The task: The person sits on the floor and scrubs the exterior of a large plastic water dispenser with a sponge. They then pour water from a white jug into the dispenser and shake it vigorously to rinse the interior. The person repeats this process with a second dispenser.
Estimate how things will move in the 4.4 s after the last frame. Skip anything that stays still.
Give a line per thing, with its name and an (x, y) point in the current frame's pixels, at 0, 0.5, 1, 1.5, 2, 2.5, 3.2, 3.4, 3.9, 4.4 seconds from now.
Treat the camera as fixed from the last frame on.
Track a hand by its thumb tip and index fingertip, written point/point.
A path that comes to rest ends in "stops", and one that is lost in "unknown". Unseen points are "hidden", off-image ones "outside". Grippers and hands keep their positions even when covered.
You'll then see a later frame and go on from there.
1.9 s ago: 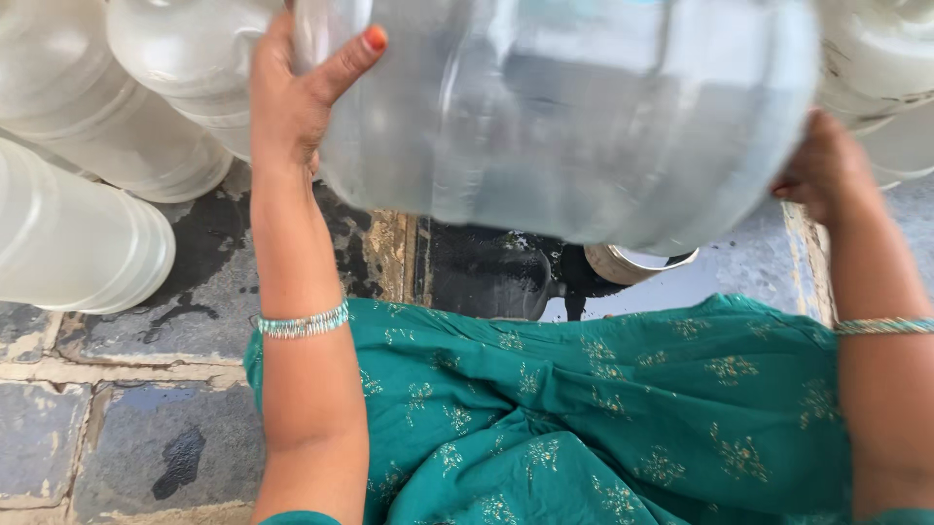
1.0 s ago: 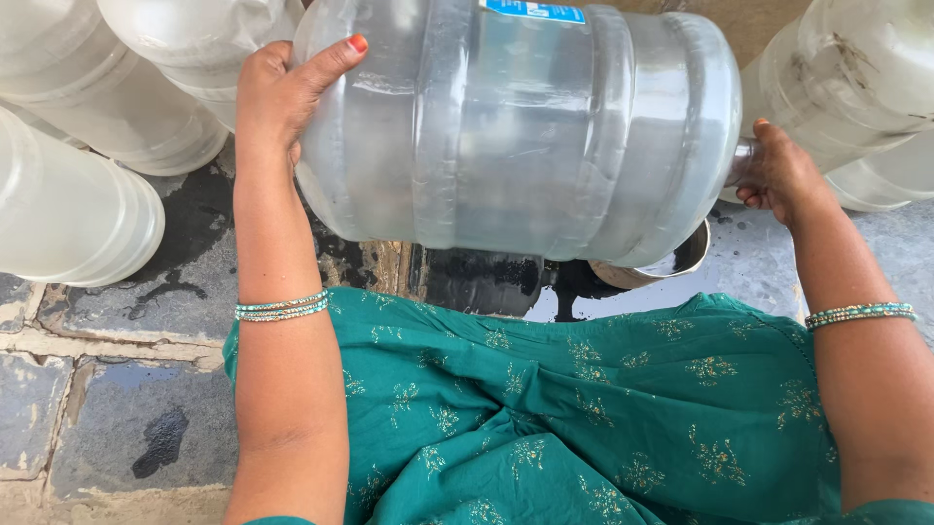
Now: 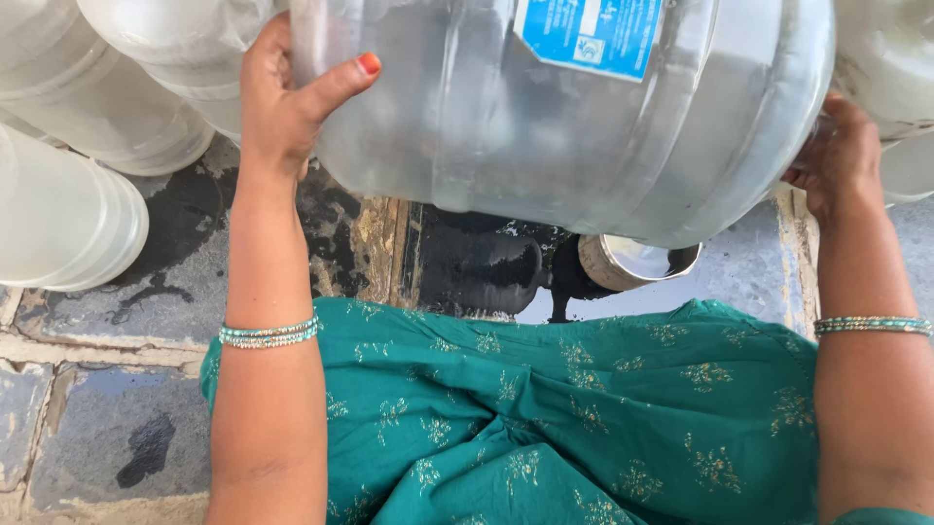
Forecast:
clear water dispenser jug with blue label: (562, 88) (537, 116) (556, 126) (560, 119) (546, 132) (540, 97) (547, 73) (539, 88) (526, 101) (537, 126)
left hand: (368, 78)/(344, 33) (351, 68)/(330, 62) (371, 81)/(354, 56) (378, 87)/(351, 60) (372, 83)/(333, 89) (343, 72)/(318, 34) (315, 42)/(321, 6) (323, 42)/(323, 31) (330, 44)/(321, 35) (323, 55)/(298, 37)
right hand: (828, 109)/(793, 109) (796, 120)/(765, 140) (800, 133)/(772, 144) (818, 143)/(783, 150) (789, 131)/(767, 150) (799, 120)/(769, 128) (834, 93)/(784, 120) (855, 90)/(799, 111) (839, 92)/(785, 113) (805, 104)/(744, 141)

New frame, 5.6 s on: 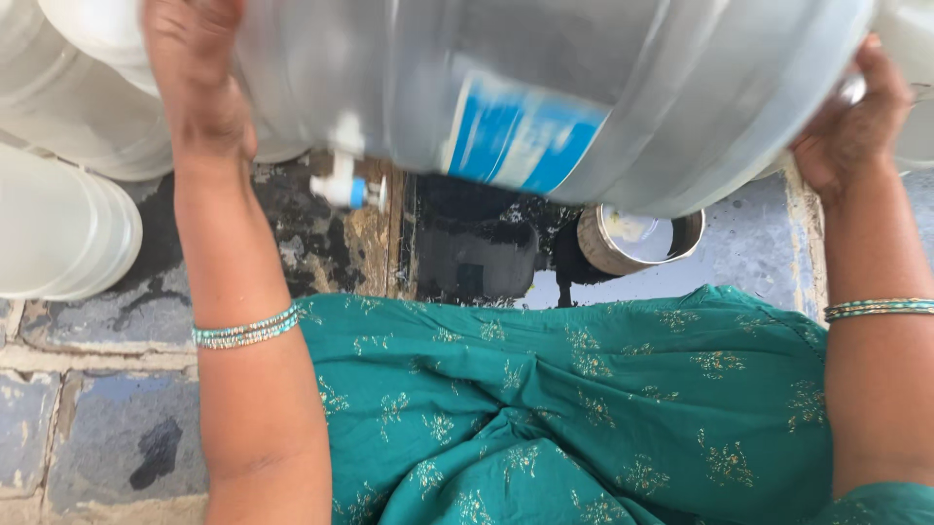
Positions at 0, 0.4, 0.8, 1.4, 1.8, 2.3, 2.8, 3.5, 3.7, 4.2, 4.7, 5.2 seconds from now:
clear water dispenser jug with blue label: (547, 51) (522, 101) (524, 38) (546, 16) (497, 80) (557, 22) (532, 94) (535, 107) (532, 84) (518, 93) (545, 46) (581, 16)
left hand: outside (322, 16)/(305, 24) outside outside (284, 13)/(266, 13) outside (316, 26)/(305, 50) (328, 41)/(306, 56) (318, 42)/(299, 43) (309, 30)/(293, 40) (331, 32)/outside (273, 12)/outside
right hand: (862, 54)/(808, 46) (794, 74)/(755, 97) (894, 21)/(808, 15) (888, 26)/(833, 12) (800, 46)/(748, 93) outside/(867, 65) (834, 54)/(782, 108) (811, 82)/(783, 114) (810, 77)/(774, 108) (778, 85)/(743, 125) (802, 89)/(763, 95) (905, 33)/(851, 25)

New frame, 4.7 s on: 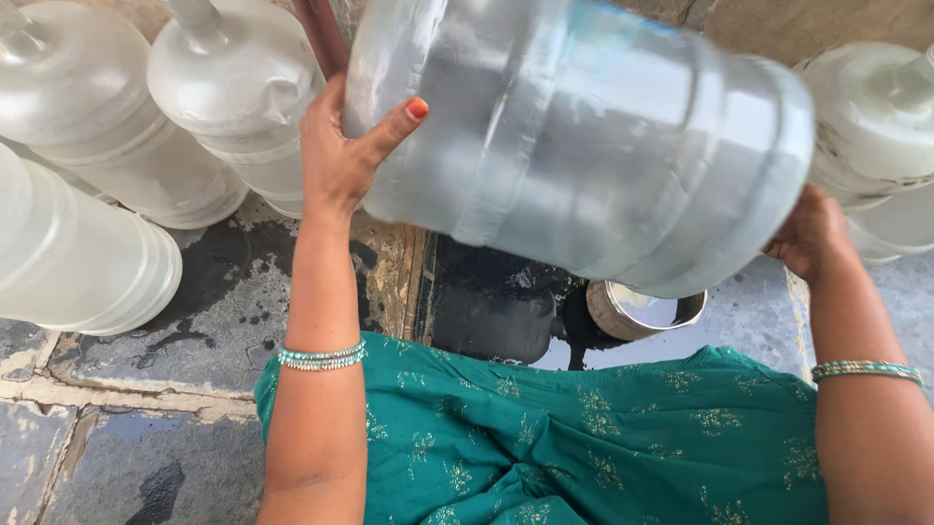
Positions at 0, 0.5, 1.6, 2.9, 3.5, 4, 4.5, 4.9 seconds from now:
clear water dispenser jug with blue label: (576, 134) (611, 116) (591, 161) (583, 170) (582, 175) (578, 173) (570, 174) (570, 175)
left hand: (416, 118)/(385, 87) (378, 103)/(363, 42) (383, 88)/(371, 139) (405, 100)/(384, 123) (399, 105)/(387, 106) (406, 109)/(387, 103) (412, 113)/(399, 105) (414, 114)/(394, 117)
right hand: (797, 185)/(763, 187) (883, 148)/(837, 137) (837, 167)/(798, 180) (819, 171)/(791, 187) (817, 176)/(793, 181) (812, 174)/(786, 192) (803, 176)/(781, 197) (802, 176)/(777, 200)

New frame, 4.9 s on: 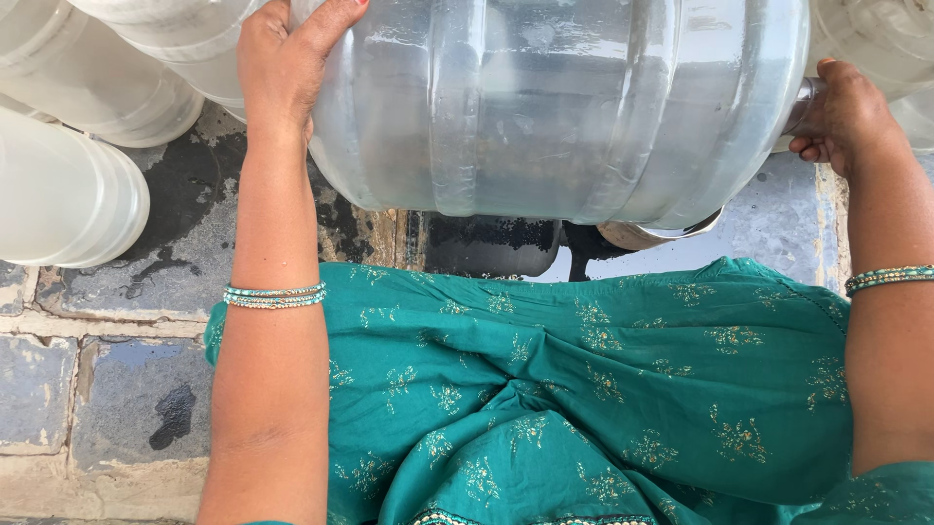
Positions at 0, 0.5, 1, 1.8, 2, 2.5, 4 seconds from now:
clear water dispenser jug with blue label: (555, 85) (553, 85) (555, 84) (550, 74) (547, 81) (548, 86) (529, 62)
left hand: (352, 13)/(334, 23) (345, 6)/(342, 11) (342, 10)/(323, 6) (332, 2)/outside (332, 3)/outside (337, 5)/outside (326, 7)/(318, 2)
right hand: (830, 63)/(798, 97) (826, 65)/(794, 102) (823, 67)/(790, 100) (829, 60)/(796, 85) (821, 63)/(788, 89) (817, 70)/(785, 100) (834, 41)/(792, 69)

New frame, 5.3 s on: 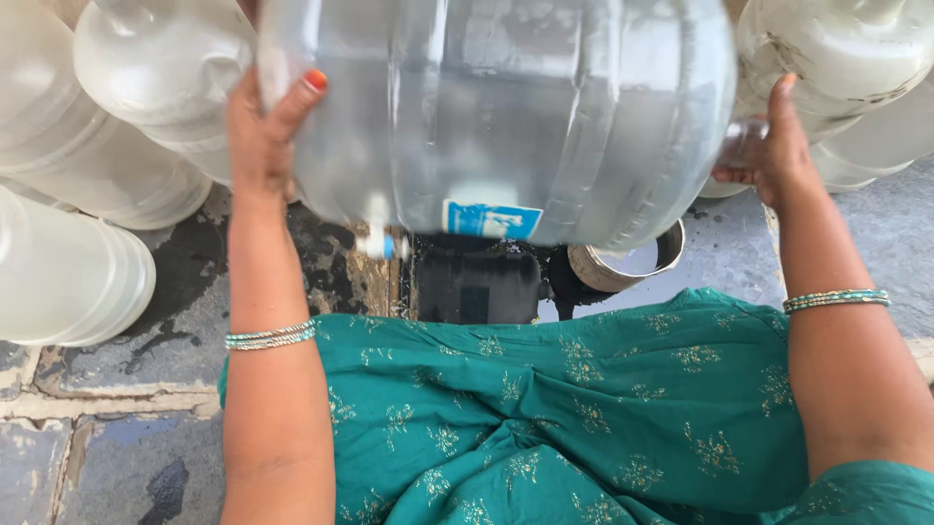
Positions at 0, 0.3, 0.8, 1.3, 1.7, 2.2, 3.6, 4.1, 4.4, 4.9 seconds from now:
clear water dispenser jug with blue label: (499, 105) (495, 96) (496, 117) (514, 72) (495, 103) (508, 108) (505, 122) stops
left hand: (317, 86)/(303, 52) (298, 77)/(289, 51) (314, 94)/(297, 75) (179, 60)/(227, 24) (299, 77)/(285, 68) (315, 80)/(300, 68) (320, 72)/(312, 78) (320, 70)/(314, 82) stops
right hand: (797, 76)/(756, 109) (800, 73)/(753, 98) (762, 95)/(711, 131) (816, 70)/(756, 86) (753, 98)/(725, 116) (754, 105)/(728, 112) (736, 114)/(716, 129) stops

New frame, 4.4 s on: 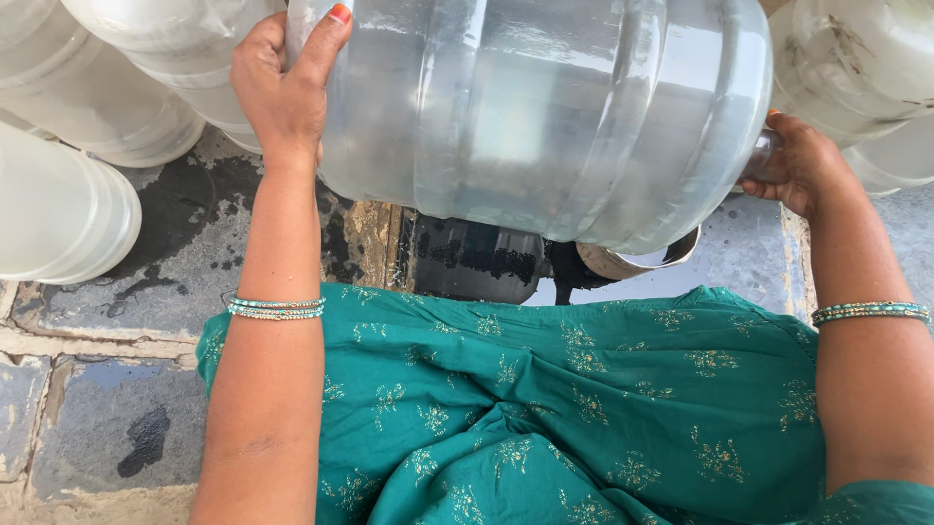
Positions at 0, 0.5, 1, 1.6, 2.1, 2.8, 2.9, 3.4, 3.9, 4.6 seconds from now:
left hand: (337, 18)/(333, 44) (338, 15)/(334, 41) (335, 17)/(333, 41) (334, 17)/(332, 35) (325, 17)/(324, 41) (333, 22)/(324, 46) (335, 24)/(325, 48) (338, 30)/(326, 47) (337, 29)/(328, 52) (346, 35)/(331, 62)

